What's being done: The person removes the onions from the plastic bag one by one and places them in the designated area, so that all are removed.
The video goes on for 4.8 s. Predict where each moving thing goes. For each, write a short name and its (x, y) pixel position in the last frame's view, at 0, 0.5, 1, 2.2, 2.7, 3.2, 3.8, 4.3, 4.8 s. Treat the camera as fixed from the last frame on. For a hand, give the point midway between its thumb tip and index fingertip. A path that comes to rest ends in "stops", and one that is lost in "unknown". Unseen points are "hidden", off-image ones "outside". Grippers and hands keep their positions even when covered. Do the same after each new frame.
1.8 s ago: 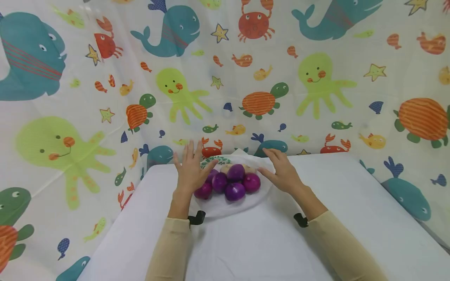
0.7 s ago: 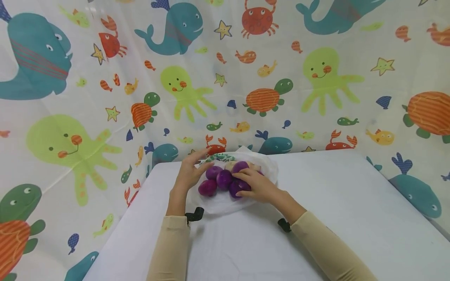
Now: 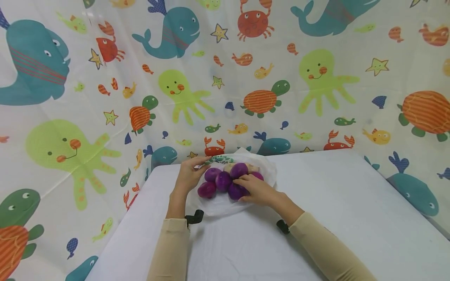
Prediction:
purple onion: (237, 190) (238, 192) (238, 189) (274, 153) (293, 150) (317, 154) (331, 158) (338, 160) (338, 162)
right hand: (233, 192) (234, 197) (233, 191) (269, 153) (288, 148) (313, 151) (329, 153) (338, 157) (338, 160)

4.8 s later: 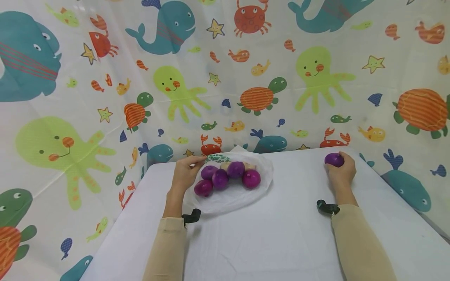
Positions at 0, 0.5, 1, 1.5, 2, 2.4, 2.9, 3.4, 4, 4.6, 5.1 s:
right hand: (334, 158) (338, 158) (340, 158) (337, 144) (297, 135) (273, 141) (257, 151) (249, 160) (243, 171) (242, 177) (244, 182)

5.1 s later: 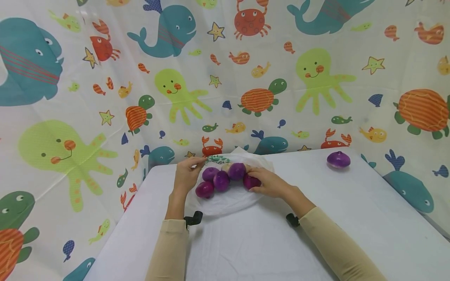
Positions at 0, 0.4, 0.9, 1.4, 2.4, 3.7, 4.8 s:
reddish-purple onion: (252, 182) (251, 185) (250, 187) (250, 182) (257, 168) (294, 153) (318, 159)
right hand: (245, 183) (246, 187) (246, 189) (242, 183) (251, 170) (289, 152) (314, 158)

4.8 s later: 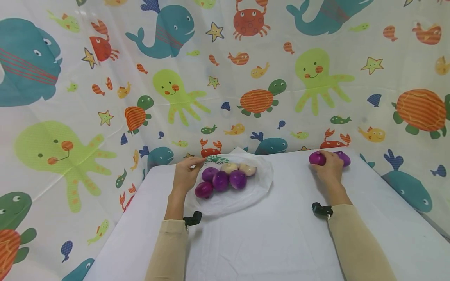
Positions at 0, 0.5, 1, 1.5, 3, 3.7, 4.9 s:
right hand: (314, 158) (311, 161) (311, 159) (293, 151) (237, 177) (234, 178) (229, 185)

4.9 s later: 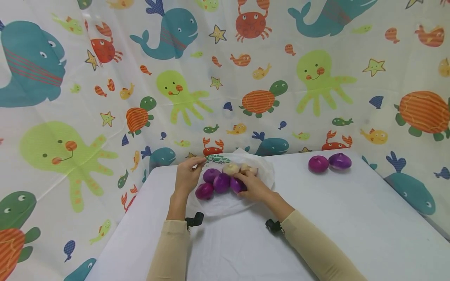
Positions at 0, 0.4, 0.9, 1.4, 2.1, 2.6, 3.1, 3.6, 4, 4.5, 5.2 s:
purple onion: (238, 184) (238, 183) (237, 180) (236, 178) (241, 170) (250, 162) (260, 155) (267, 151) (274, 152) (282, 153) (288, 155)
right hand: (231, 186) (230, 184) (229, 180) (230, 179) (234, 170) (242, 163) (253, 155) (261, 152) (267, 151) (276, 152) (283, 154)

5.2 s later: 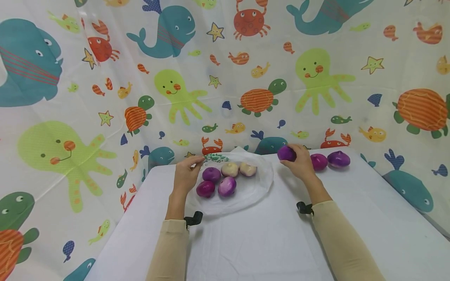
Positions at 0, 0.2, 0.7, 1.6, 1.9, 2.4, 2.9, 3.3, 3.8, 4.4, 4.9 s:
purple onion: (287, 154) (289, 155) (291, 157) (291, 162) (291, 163) (293, 163) (294, 162) stops
right hand: (282, 153) (284, 153) (286, 155) (288, 161) (288, 163) (290, 162) (293, 161) (293, 160) (280, 147) (252, 157) (236, 180)

